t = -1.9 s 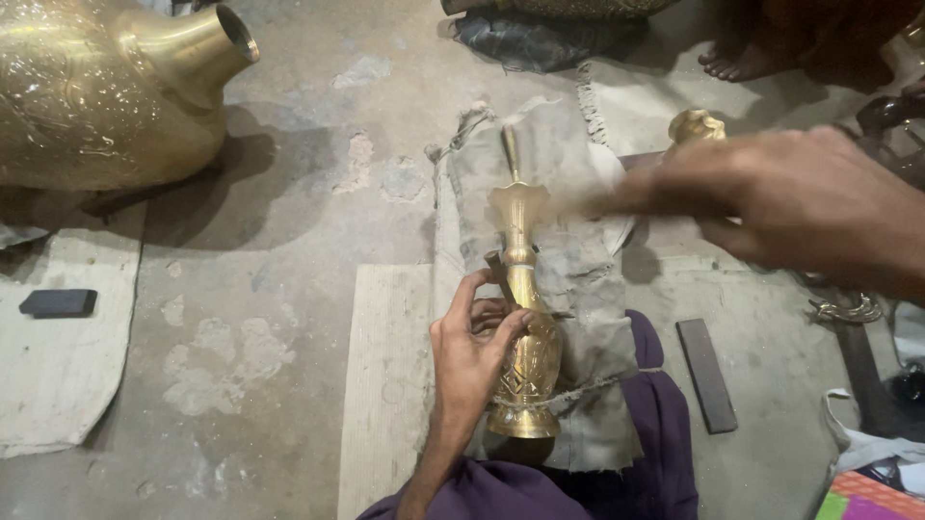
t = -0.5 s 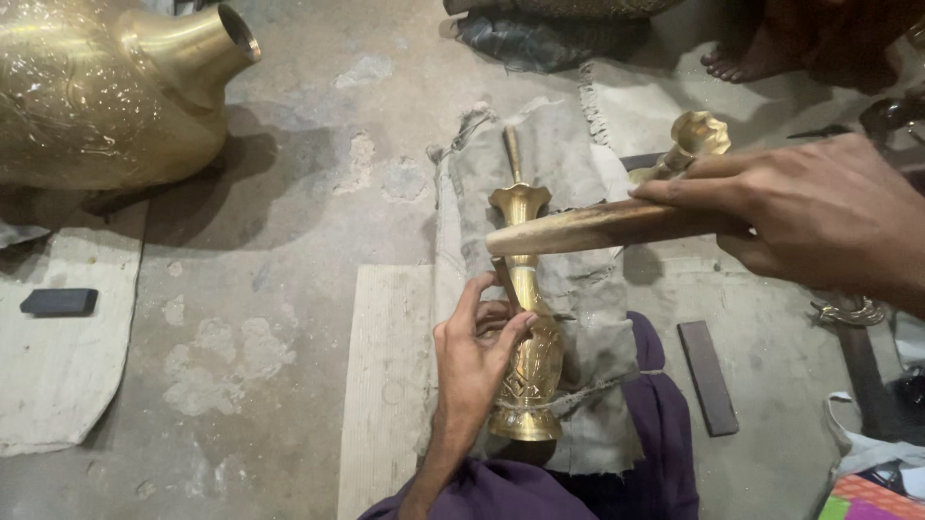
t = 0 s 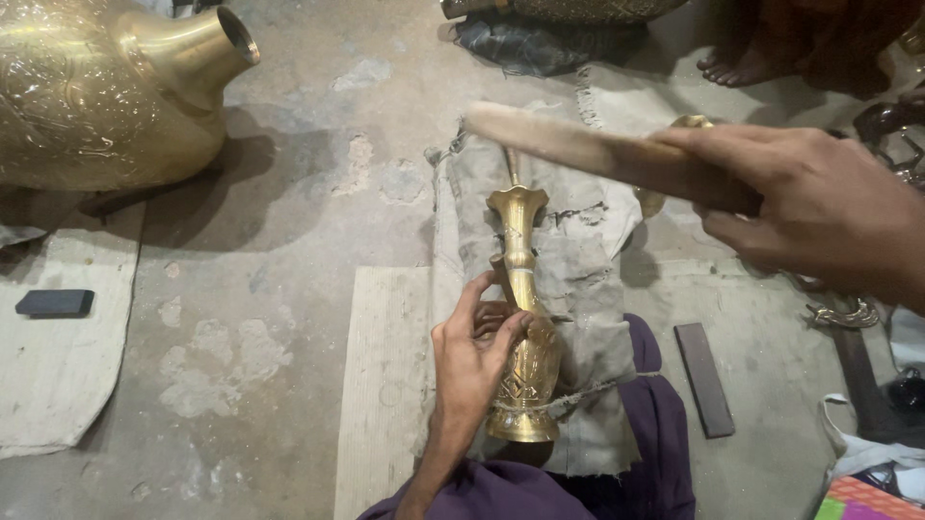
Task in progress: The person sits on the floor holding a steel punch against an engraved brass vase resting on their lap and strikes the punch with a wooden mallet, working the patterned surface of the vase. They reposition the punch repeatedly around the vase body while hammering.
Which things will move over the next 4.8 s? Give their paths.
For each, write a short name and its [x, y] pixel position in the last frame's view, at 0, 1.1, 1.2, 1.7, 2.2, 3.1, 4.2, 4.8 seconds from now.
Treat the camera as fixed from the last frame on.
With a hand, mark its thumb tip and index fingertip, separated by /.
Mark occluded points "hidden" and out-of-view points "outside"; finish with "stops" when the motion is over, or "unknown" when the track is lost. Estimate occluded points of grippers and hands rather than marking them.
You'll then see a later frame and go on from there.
wooden mallet stick: [614, 156] [612, 166] [617, 233] [612, 179] [613, 207] [614, 158] [616, 182] [623, 191]
right hand: [689, 218]/[650, 125] [694, 217]/[644, 150] [708, 242]/[659, 209] [698, 234]/[636, 168] [712, 239]/[659, 183] [705, 226]/[661, 144] [696, 244]/[643, 173] [709, 251]/[648, 217]

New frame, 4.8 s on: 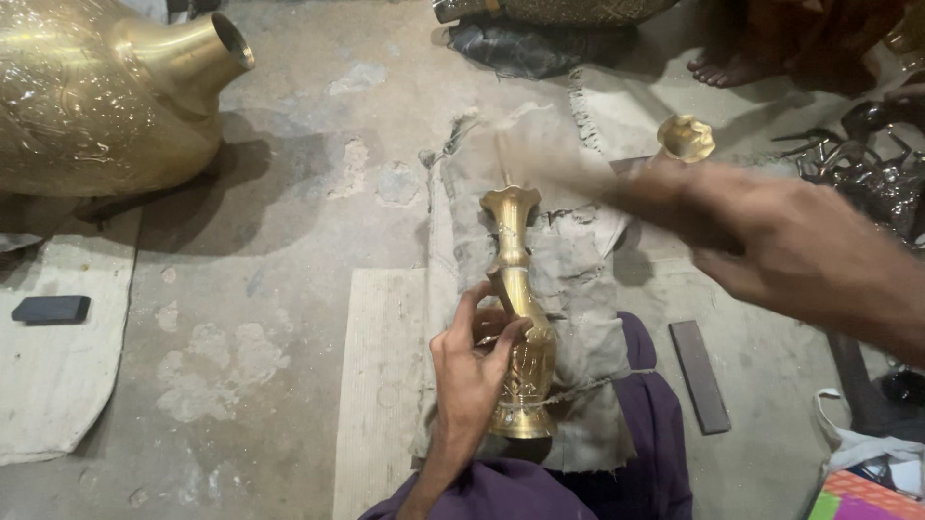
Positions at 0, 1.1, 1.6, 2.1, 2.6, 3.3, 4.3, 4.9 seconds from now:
wooden mallet stick: [614, 189] [616, 172] [617, 183] [607, 212] [615, 252] [621, 186] [617, 260] [614, 234]
right hand: [699, 247]/[639, 215] [705, 241]/[661, 159] [701, 245]/[666, 166] [701, 250]/[657, 187] [708, 258]/[652, 215] [707, 252]/[681, 170] [719, 260]/[662, 222] [708, 256]/[671, 203]

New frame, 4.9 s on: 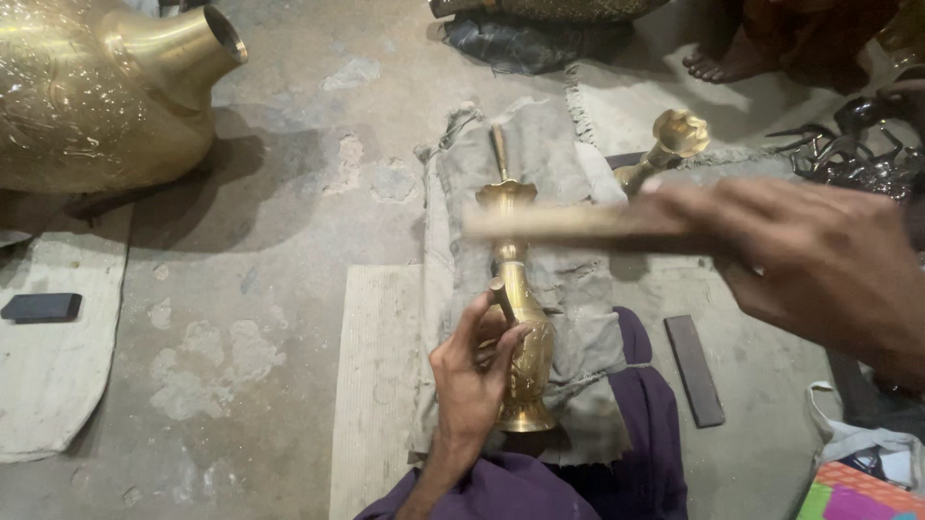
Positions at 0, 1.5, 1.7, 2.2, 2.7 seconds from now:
wooden mallet stick: [610, 228] [613, 214] [611, 222] [608, 254] [615, 268]
right hand: [704, 250]/[667, 197] [712, 276]/[673, 198] [706, 268]/[671, 198] [710, 254]/[662, 219] [732, 262]/[662, 231]

